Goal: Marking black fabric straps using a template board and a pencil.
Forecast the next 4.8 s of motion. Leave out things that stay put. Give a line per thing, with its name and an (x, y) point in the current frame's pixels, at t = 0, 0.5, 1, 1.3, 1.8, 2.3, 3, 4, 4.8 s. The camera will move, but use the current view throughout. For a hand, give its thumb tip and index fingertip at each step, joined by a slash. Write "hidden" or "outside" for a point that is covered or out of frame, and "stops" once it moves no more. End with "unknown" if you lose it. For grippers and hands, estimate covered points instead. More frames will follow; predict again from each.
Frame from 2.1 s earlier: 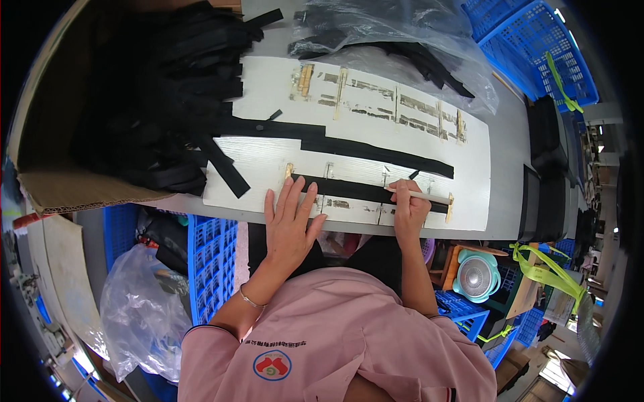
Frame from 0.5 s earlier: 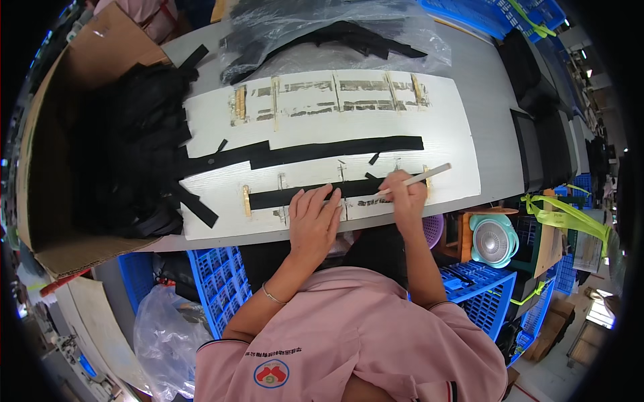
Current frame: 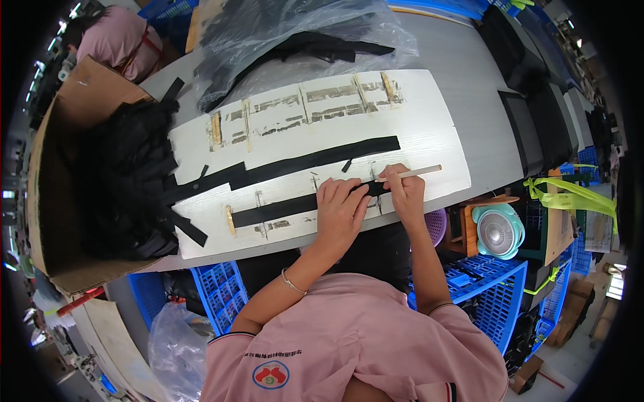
white marking pencil: (408, 174) (409, 176) (411, 176) (402, 194) (376, 150) (364, 224) (405, 213) (302, 202) (306, 204)
black fabric strap: (310, 203) (310, 203) (310, 203) (312, 201) (303, 132) (319, 135) stops
black fabric strap: (317, 159) (317, 159) (317, 159) (317, 159) (325, 120) stops
black fabric strap: (191, 188) (191, 188) (191, 188) (184, 191) (193, 202) (279, 212) (315, 201) stops
left hand: (365, 200)/(365, 189) (366, 197)/(366, 187) (360, 199)/(359, 184) (236, 190)/(234, 167) (231, 184)/(230, 175) (323, 212)/(325, 192) (277, 233)/(259, 212) unknown
right hand: (389, 169)/(381, 176) (385, 172)/(381, 181) (386, 178)/(382, 190) (377, 175)/(381, 166) (356, 139)/(372, 117) (351, 218)/(358, 197) (394, 202)/(396, 188) (277, 203)/(276, 201) (282, 211)/(282, 215)

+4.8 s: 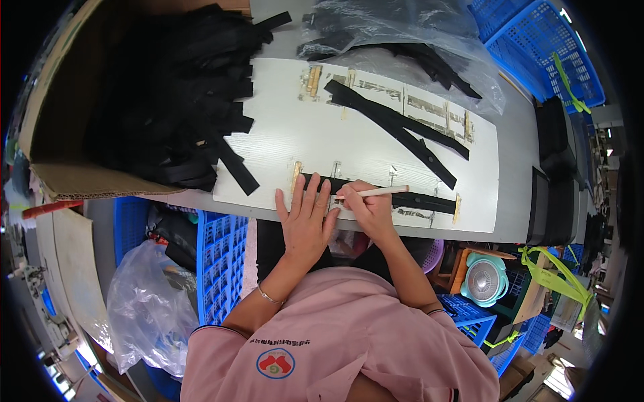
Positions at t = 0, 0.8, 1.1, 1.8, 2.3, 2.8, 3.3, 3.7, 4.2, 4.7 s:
white marking pencil: (372, 192) (417, 193) (413, 189) (413, 183) (458, 191) (455, 192) (452, 197) (448, 194) (449, 199) (465, 210)
black fabric strap: (392, 198) (392, 198) (392, 198) (392, 198) (392, 198) (392, 198) (392, 198) (378, 192) (394, 148) (387, 144)
black fabric strap: (222, 151) (222, 151) (222, 151) (222, 151) (222, 151) (222, 151) (222, 151) (222, 151) (222, 151) (208, 151)
left hand: (334, 211)/(327, 183) (336, 207)/(331, 180) (378, 196)/(380, 186) (373, 190)/(375, 184) (389, 191)/(389, 186) (419, 198)/(422, 192) (418, 200)/(420, 194) (409, 202)/(415, 188) (400, 165)/(406, 141) (238, 176)/(252, 155)
right hand: (347, 190)/(342, 193) (396, 183)/(392, 187) (395, 180)/(393, 183) (395, 182)/(388, 188) (444, 182)/(433, 187) (441, 184)/(432, 186) (438, 191)/(428, 198) (433, 189)/(425, 195) (435, 191)/(426, 194) (452, 197)/(440, 199)

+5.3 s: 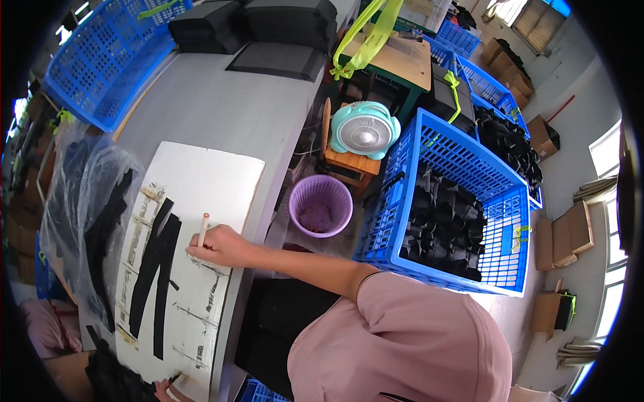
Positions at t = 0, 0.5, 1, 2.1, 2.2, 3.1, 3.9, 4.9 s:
white marking pencil: (202, 233) (234, 302) (250, 261) (183, 321) (184, 322) (189, 329) (197, 283) (200, 284)
black fabric strap: (169, 382) (196, 339) (189, 318) (182, 331) stops
left hand: (169, 383)/(167, 381) (206, 296)/(200, 289) (205, 338)/(191, 333) (218, 357)/(191, 360) (219, 356)/(191, 359) (219, 356)/(193, 357) (216, 355)/(190, 354) (216, 323)/(198, 318)
right hand: (192, 252)/(208, 255) (224, 302)/(208, 291) (237, 262)/(219, 246) (179, 340)/(182, 341) (181, 340)/(184, 341) (189, 348)/(195, 348) (187, 299)/(193, 302) (193, 304)/(202, 306)

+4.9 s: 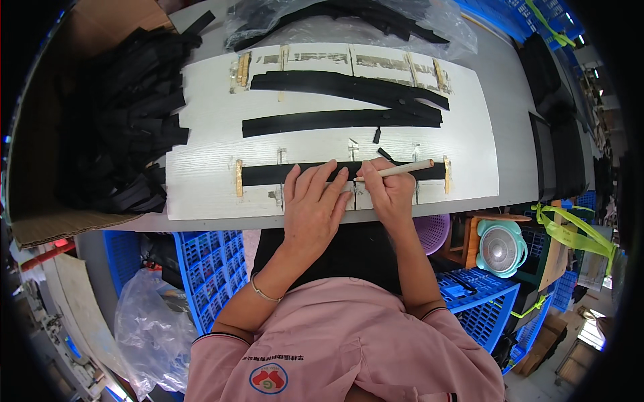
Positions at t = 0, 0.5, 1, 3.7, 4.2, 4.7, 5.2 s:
white marking pencil: (395, 170) (461, 168) (452, 162) (384, 76) (396, 82) (402, 72) (399, 72)
small stack of black straps: hidden hidden hidden (344, 54) (352, 53) (355, 45) (351, 46)
left hand: (345, 196)/(343, 172) (342, 194)/(342, 172) (397, 182)/(399, 169) unknown
right hand: (365, 165)/(360, 174) (437, 156)/(424, 165) (430, 153)/(419, 160) (365, 82)/(376, 53) (376, 77)/(402, 61) (388, 68)/(405, 49) (386, 66)/(406, 52)

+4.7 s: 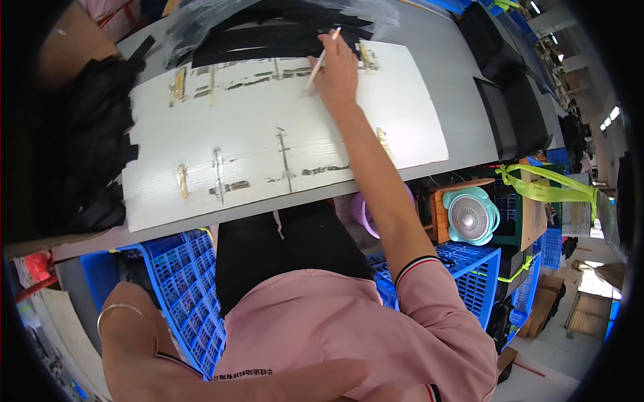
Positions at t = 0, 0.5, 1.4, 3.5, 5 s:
white marking pencil: (322, 59) (320, 59) (324, 59) (342, 63) (287, 66)
small stack of black straps: (274, 44) (269, 45) (269, 44) (279, 42) (230, 43)
left hand: outside outside outside outside (122, 222)/(94, 226)
right hand: (310, 59)/(322, 37) (307, 57)/(324, 39) (307, 57)/(327, 39) (323, 57)/(341, 45) (257, 41)/(258, 27)

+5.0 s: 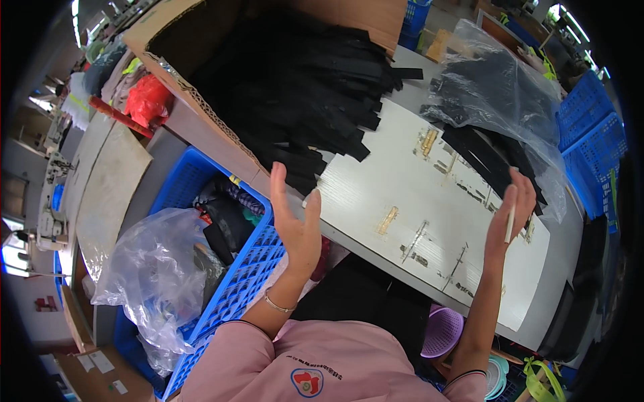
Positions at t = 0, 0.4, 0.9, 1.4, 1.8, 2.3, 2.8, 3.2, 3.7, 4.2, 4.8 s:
white marking pencil: (510, 219) (337, 145) (284, 142) (275, 138) (285, 127) (297, 136) (277, 114) (270, 117) (307, 115) (379, 150) (401, 220)
thick bunch of black straps: (277, 146) (277, 146) (270, 140) (268, 136) (271, 134) (283, 130) (277, 125) (277, 125) (320, 129) (363, 164) (376, 178)
left hand: (317, 195)/(283, 167) (314, 203)/(280, 180) (317, 208)/(281, 181) (315, 207)/(282, 182) (309, 208)/(283, 185) (317, 198)/(277, 168) (290, 140)/(256, 143) (290, 145)/(246, 139) (340, 156)/(284, 138) (366, 198)/(330, 166) (365, 164)/(345, 139)
right hand: (511, 187)/(514, 173) (320, 150)/(332, 134) (266, 172)/(301, 128) (262, 172)/(296, 118) (273, 161)/(288, 135) (287, 155)/(309, 132) (260, 126)/(292, 129) (246, 140)/(285, 140) (298, 136)/(297, 150) (372, 167)/(380, 140) (400, 223)/(410, 204)

